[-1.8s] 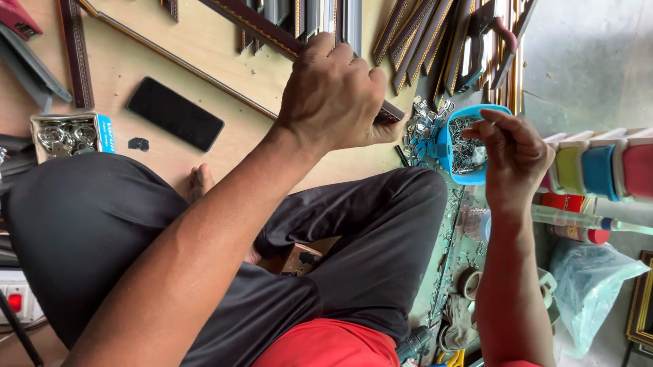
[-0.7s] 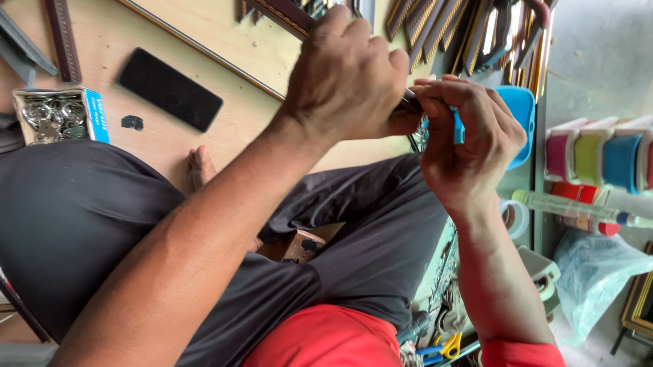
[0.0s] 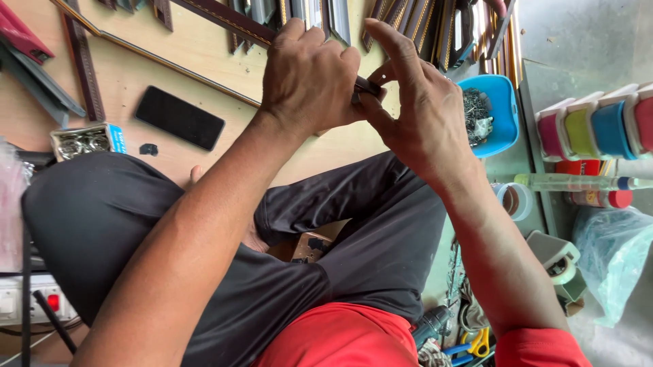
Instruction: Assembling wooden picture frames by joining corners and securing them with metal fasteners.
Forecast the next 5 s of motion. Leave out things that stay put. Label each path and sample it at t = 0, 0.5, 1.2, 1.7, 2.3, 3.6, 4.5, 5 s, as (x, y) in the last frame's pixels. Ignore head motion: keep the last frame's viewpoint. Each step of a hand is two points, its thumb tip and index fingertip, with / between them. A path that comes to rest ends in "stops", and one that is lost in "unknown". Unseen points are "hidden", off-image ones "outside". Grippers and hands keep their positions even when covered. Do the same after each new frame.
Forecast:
dark brown wooden picture frame: (245, 28) (231, 28) (232, 26) (230, 24) (256, 18) (242, 22) (228, 37) (241, 45)
wooden-handled hammer: hidden (416, 246) (547, 146) (571, 142) hidden (512, 115) (434, 246) (434, 246)
small metal nail: hidden (371, 89) (385, 92) (387, 92) hidden hidden (355, 105) (373, 100)
left hand: (387, 93)/(335, 75) (383, 96)/(328, 86) (396, 98)/(337, 89) (401, 110)/(333, 88) (403, 115)/(338, 83) (398, 103)/(336, 88) (339, 89)/(340, 91) (354, 88)/(359, 91)
right hand: (360, 101)/(377, 19) (428, 191)/(435, 190) (497, 191)/(518, 178) (515, 170)/(534, 144) (560, 210)/(555, 206) (501, 169)/(508, 143) (472, 153)/(474, 154) (452, 118)/(458, 118)

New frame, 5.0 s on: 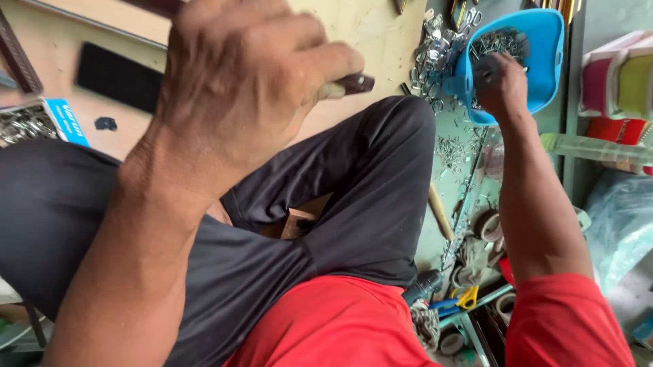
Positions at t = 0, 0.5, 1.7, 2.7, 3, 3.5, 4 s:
dark brown wooden picture frame: (158, 6) outside outside (173, 5) (169, 5) (172, 3) (176, 4)
small metal nail: (361, 81) (378, 90) hidden hidden hidden hidden hidden
small metal nail: hidden hidden (444, 90) (366, 84) hidden hidden hidden
left hand: (334, 65)/(341, 68) (325, 74)/(341, 51) (342, 69)/(352, 56) (332, 62)/(328, 53) (335, 68)/(331, 57) (357, 124)/(317, 57) (328, 63)/(315, 58)
right hand: (473, 73)/(480, 74) (496, 88)/(502, 76) (455, 98)/(471, 68) (377, 68)/(380, 80) (374, 68)/(375, 77) (362, 82)/(365, 83) (353, 111)/(374, 34)

